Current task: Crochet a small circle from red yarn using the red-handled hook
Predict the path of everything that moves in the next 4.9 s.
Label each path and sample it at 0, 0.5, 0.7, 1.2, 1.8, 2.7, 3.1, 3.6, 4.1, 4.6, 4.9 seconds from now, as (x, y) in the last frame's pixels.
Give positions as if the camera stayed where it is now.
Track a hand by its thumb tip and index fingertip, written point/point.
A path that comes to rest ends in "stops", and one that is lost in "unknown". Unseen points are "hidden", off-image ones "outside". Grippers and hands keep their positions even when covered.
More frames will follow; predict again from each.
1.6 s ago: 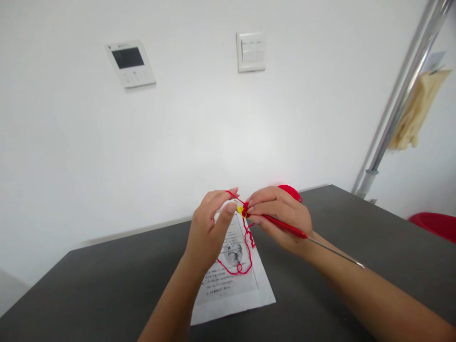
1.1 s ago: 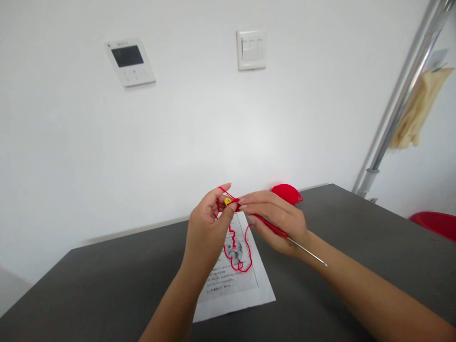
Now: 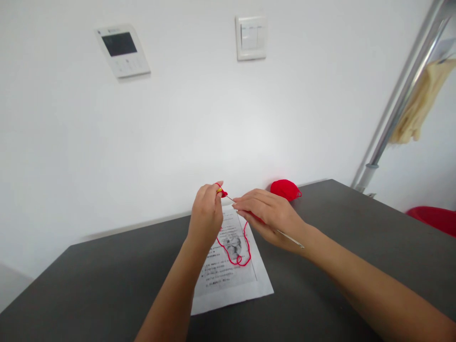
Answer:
red-handled crochet hook: (261, 221) (271, 207) (272, 216) (276, 223) (278, 222) (277, 216) (280, 214) (288, 207) (284, 221) (289, 227) (293, 220)
red crochet circle with yellow stitch marker: (224, 194) (228, 203) (229, 203) (226, 201) (230, 204) (223, 212) (213, 210) (215, 209) (233, 210) (240, 214) (240, 212)
left hand: (220, 193)/(227, 185) (235, 201)/(235, 192) (238, 204)/(238, 193) (232, 199)/(228, 181) (233, 201)/(228, 179) (229, 210)/(240, 188) (218, 208)/(231, 186) (216, 210)/(228, 196) (242, 212)/(240, 190) (250, 214)/(247, 193) (247, 210)/(240, 203)
right hand: (240, 212)/(232, 210) (247, 205)/(239, 202) (248, 211)/(232, 207) (250, 213)/(233, 213) (249, 212)/(235, 212) (248, 220)/(239, 220) (252, 215)/(242, 213) (263, 211)/(253, 212) (251, 223)/(251, 223) (251, 217)/(243, 216) (253, 216)/(245, 214)

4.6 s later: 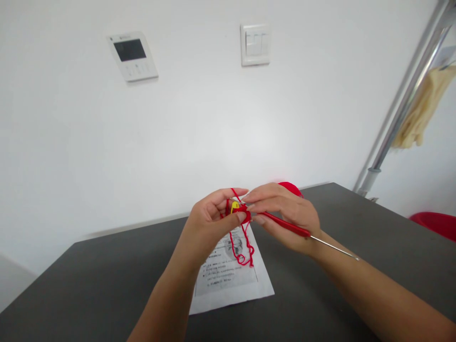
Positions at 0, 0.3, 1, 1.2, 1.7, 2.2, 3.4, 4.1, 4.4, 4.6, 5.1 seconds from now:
red-handled crochet hook: (291, 227) (295, 220) (295, 206) (300, 206) (309, 210) (313, 213) (276, 233) (283, 198) (284, 212) (284, 214) (287, 221)
red crochet circle with yellow stitch marker: (243, 214) (243, 212) (240, 219) (243, 223) (246, 225) (246, 226) (247, 201) (235, 201) (238, 208) stops
left hand: (253, 214)/(250, 194) (249, 210)/(243, 203) (243, 214)/(241, 203) (245, 218)/(244, 206) (245, 219)/(245, 210) (245, 219)/(246, 211) (245, 200)/(238, 183) (233, 197)/(235, 188) (243, 207)/(243, 196) (236, 201)/(238, 192) (240, 203)/(231, 179)
right hand: (254, 217)/(246, 216) (256, 216)/(248, 214) (268, 212)/(261, 213) (271, 215)/(265, 219) (273, 219)/(267, 227) (271, 221)/(269, 231) (250, 214)/(247, 211) (254, 199)/(250, 200) (252, 213)/(246, 212) stops

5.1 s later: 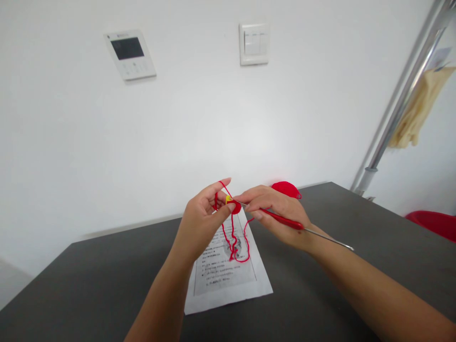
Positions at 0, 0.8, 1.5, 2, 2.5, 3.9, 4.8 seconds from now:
red-handled crochet hook: (286, 220) (267, 239) (287, 223) (293, 220) (297, 222) (289, 205) (296, 213)
red crochet circle with yellow stitch marker: (235, 206) (236, 211) (220, 211) (219, 218) (219, 221) (234, 217) (237, 224)
left hand: (239, 202)/(230, 179) (243, 210)/(244, 189) (225, 209)/(237, 185) (223, 216)/(239, 197) (222, 223)/(235, 210) (236, 212)/(237, 198) (239, 218)/(240, 205)
right hand: (250, 213)/(244, 215) (239, 222)/(237, 224) (249, 221)/(240, 219) (258, 225)/(251, 226) (263, 231)/(255, 233) (262, 210)/(257, 209) (258, 219)/(257, 225)

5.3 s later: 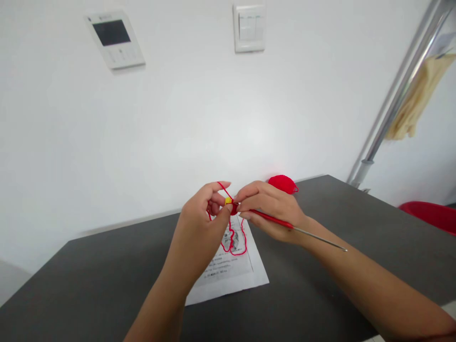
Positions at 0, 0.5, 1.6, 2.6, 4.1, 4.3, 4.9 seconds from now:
red-handled crochet hook: (276, 220) (267, 225) (273, 209) (269, 219) (281, 207) (286, 194) (277, 204)
red crochet circle with yellow stitch marker: (234, 207) (241, 197) (229, 207) (233, 201) (214, 202) (216, 203) (230, 198)
left hand: (230, 204)/(229, 186) (239, 195)/(233, 178) (236, 206)/(237, 196) (239, 197)/(232, 177) (215, 203)/(228, 188) (223, 206)/(230, 192) (243, 201)/(244, 188)
right hand: (240, 215)/(237, 216) (242, 210)/(239, 207) (241, 211)/(235, 208) (240, 204)/(236, 206) (247, 212)/(243, 209) (254, 199)/(250, 199) (245, 201)/(240, 200)

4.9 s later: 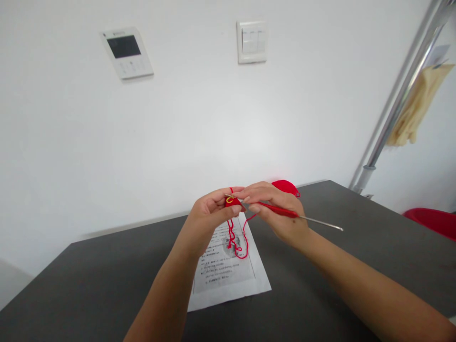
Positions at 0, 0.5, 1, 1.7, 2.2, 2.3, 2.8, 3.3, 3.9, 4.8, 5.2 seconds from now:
red-handled crochet hook: (280, 210) (282, 204) (284, 208) (277, 207) (267, 211) (268, 208) (241, 237) (243, 227) (228, 271) (242, 248) (242, 248)
red crochet circle with yellow stitch marker: (234, 203) (234, 208) (237, 212) (234, 208) (229, 206) (223, 204) (212, 197) (224, 204) (217, 200) (245, 199) (246, 201)
left hand: (247, 206)/(248, 193) (243, 207)/(239, 191) (249, 210)/(245, 193) (243, 202)/(236, 207) (236, 202)/(231, 205) (229, 200)/(225, 203) (214, 191)/(212, 198) (226, 197)/(223, 206) (219, 193)/(217, 201) (223, 188)/(224, 190) (228, 194)/(230, 193)
right hand: (249, 206)/(243, 205) (252, 204)/(247, 204) (254, 211)/(246, 209) (246, 208)/(241, 208) (242, 207)/(235, 206) (241, 205)/(236, 205) (239, 233)/(237, 236) (234, 230)/(233, 222) (220, 278)/(213, 275) (241, 204)/(244, 206) (243, 208)/(248, 212)

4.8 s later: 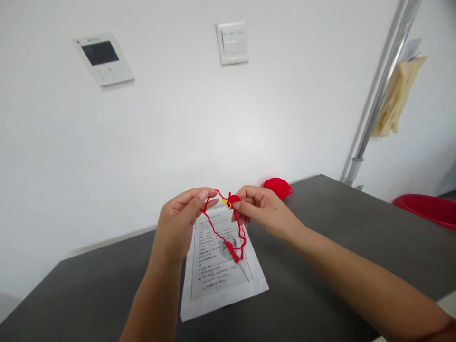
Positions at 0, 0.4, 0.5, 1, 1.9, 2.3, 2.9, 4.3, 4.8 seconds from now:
red crochet circle with yellow stitch marker: (234, 201) (236, 204) (233, 205) (229, 206) (237, 213) (232, 208) (229, 207) (234, 202) (234, 204)
left hand: (210, 193)/(213, 194) (216, 198)/(219, 197) (229, 204)/(230, 206) (226, 205)/(222, 213) (237, 209)/(231, 216) (232, 205)/(225, 212) (228, 201)/(221, 210) (237, 206)/(231, 210) (238, 205)/(240, 213)
right hand: (230, 207)/(234, 209) (233, 211)/(238, 214) (232, 213)/(238, 218) (231, 209)/(236, 217) (234, 206)/(240, 222) (233, 200)/(244, 224) (226, 225)/(233, 227) (238, 199)/(245, 217) (236, 204)/(246, 221)

